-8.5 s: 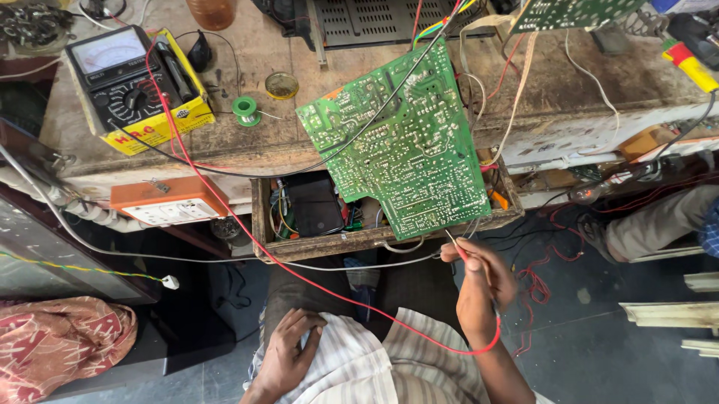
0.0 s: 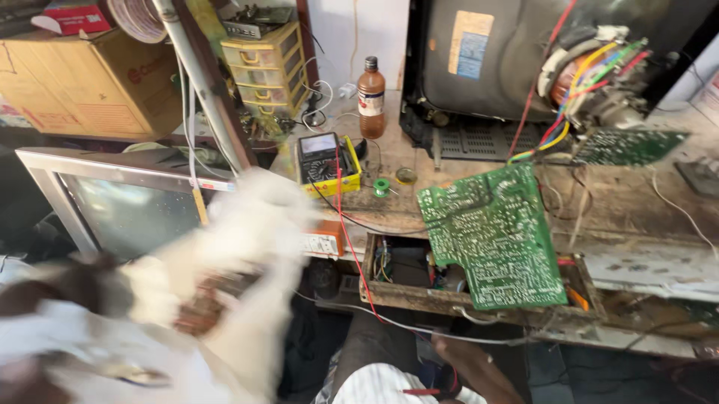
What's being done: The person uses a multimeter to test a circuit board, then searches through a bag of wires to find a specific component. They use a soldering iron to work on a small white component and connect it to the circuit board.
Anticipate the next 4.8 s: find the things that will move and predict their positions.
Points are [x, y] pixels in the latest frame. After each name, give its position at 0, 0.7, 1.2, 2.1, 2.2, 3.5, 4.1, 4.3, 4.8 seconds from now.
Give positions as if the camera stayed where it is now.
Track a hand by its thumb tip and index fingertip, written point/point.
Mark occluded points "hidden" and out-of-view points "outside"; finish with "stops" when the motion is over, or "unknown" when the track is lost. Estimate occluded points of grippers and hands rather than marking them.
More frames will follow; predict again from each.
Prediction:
white plastic bag of wires: [238, 286] [458, 394] [452, 362] [431, 328] [434, 323] [416, 325] stops
left hand: outside/[2, 263] outside/[385, 398] [395, 401]/[397, 395] [364, 344]/[385, 302] [362, 348]/[391, 298] [359, 366]/[388, 307] [354, 359]/[385, 298] [358, 365]/[387, 301] [363, 355]/[381, 296]
right hand: [463, 385]/[448, 350] [563, 383]/[559, 364] outside/[457, 395] [431, 402]/[435, 308] [432, 398]/[415, 324] [411, 359]/[401, 334] [422, 335]/[424, 324] [409, 357]/[399, 340] [435, 353]/[436, 343]

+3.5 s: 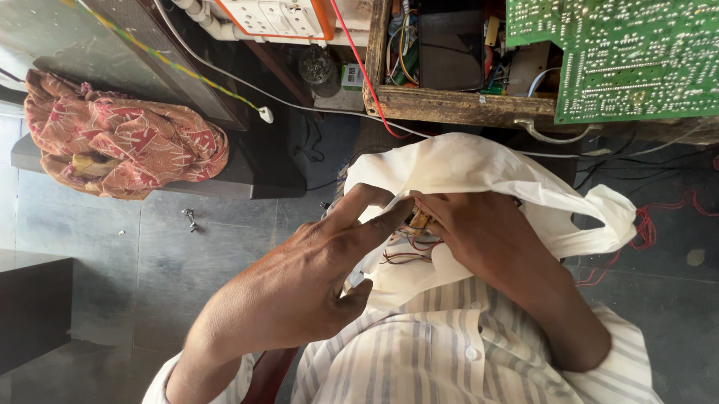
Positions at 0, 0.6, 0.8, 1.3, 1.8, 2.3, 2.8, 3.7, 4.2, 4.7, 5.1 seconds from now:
white plastic bag of wires: [455, 202] [455, 211] [463, 211] [457, 207] [473, 216] [477, 215] [480, 217] [489, 199] [499, 204] [514, 203] [515, 196]
left hand: [368, 285]/[415, 198] [361, 274]/[409, 184] [367, 281]/[413, 190] [373, 274]/[404, 183] [392, 294]/[423, 195] [395, 303]/[419, 194] [388, 290]/[409, 188] [500, 288]/[538, 265] [513, 214]/[540, 181] [470, 237]/[471, 233] [468, 252]/[464, 240]
right hand: [439, 227]/[427, 195] [462, 213]/[467, 198] [439, 239]/[426, 219] [478, 234]/[481, 220] [523, 280]/[527, 265] [469, 276]/[461, 240] [453, 296]/[426, 253] [490, 316]/[479, 312] [511, 320]/[493, 304] [586, 238]/[577, 202] [541, 227]/[544, 193]

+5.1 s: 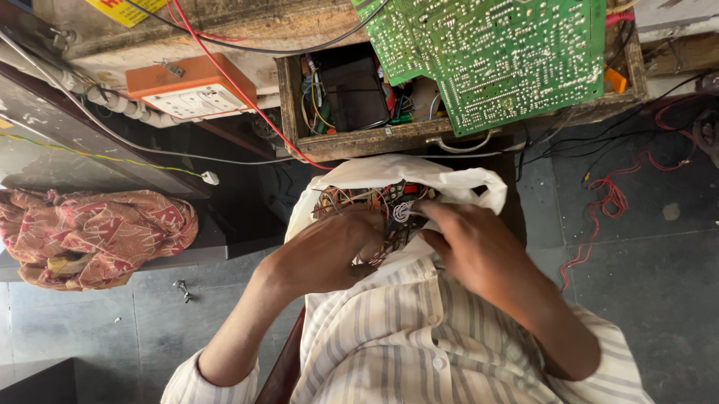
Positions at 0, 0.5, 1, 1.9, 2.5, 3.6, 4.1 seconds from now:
white plastic bag of wires: [395, 211] [400, 209] [389, 217] [399, 203] [396, 205] [374, 209] [375, 215]
left hand: [370, 270]/[360, 261] [375, 231]/[396, 211] [333, 207]/[345, 192] [328, 229]/[353, 205] [359, 235]/[358, 192] [371, 231]/[393, 178] [354, 253]/[366, 234]
right hand: [426, 232]/[419, 203] [391, 300]/[375, 267] [432, 280]/[424, 260] [445, 230]/[469, 138] [430, 225]/[430, 194] [403, 308]/[356, 299] [438, 227]/[409, 178]

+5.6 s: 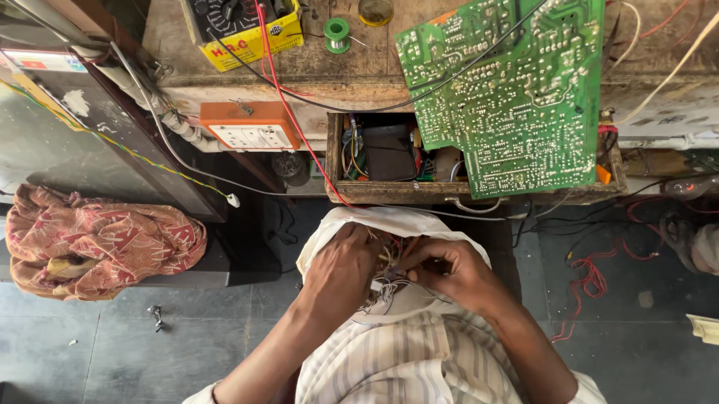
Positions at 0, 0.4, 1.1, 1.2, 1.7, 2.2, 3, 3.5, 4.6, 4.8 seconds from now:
white plastic bag of wires: [393, 256] [396, 253] [430, 240] [435, 240] [446, 238] [447, 239] [448, 238] [449, 239] [453, 232] [453, 230]
beige cable with white connector: hidden [394, 265] [308, 172] [301, 176] [231, 166] [243, 183] [386, 233] [414, 241] [318, 246] [241, 252]
left hand: [369, 267]/[379, 251] [382, 277]/[385, 267] [293, 179]/[308, 195] [282, 180]/[301, 196] [208, 195]/[246, 211] [204, 156]/[228, 155] [404, 218]/[409, 199] [416, 260]/[418, 211] [230, 319]/[249, 276] [205, 253]/[193, 226]
right hand: [411, 280]/[404, 269] [420, 270]/[419, 263] [419, 262]/[418, 238] [423, 257]/[424, 235] [379, 262]/[374, 219] [424, 226]/[408, 204] [426, 226]/[412, 200] [432, 226]/[419, 216] [430, 257]/[421, 240] [425, 270]/[412, 247]

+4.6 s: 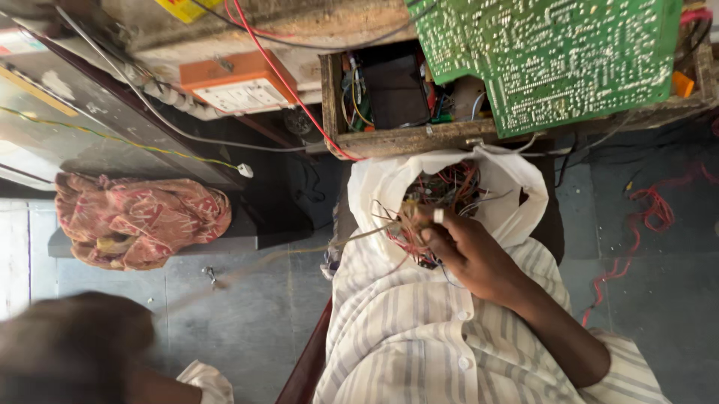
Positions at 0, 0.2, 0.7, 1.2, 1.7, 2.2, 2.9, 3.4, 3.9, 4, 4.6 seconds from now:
white plastic bag of wires: [447, 208] [445, 207] [440, 211] [387, 216] [379, 205] [376, 201] [383, 199] [375, 199] [372, 192] [373, 198] [367, 201]
beige cable with white connector: [253, 267] [198, 265] [306, 187] hidden hidden hidden hidden hidden hidden hidden hidden
left hand: [144, 367]/[161, 320] [154, 273]/[140, 246] [373, 220]/[386, 208] [320, 215]/[344, 174] [313, 212]/[341, 149] [305, 213]/[335, 139] [323, 207]/[351, 138] [310, 210]/[338, 136] [313, 215]/[334, 141] [301, 212]/[330, 145] [292, 225]/[322, 157]
right hand: [422, 237]/[413, 218] [414, 253]/[399, 228] [388, 295]/[365, 262] [375, 316]/[331, 274] [401, 218]/[384, 185] [416, 252]/[396, 240] [368, 212]/[365, 194] [398, 256]/[379, 226] [328, 234]/[334, 215] [353, 265]/[343, 236] [351, 292]/[340, 246]

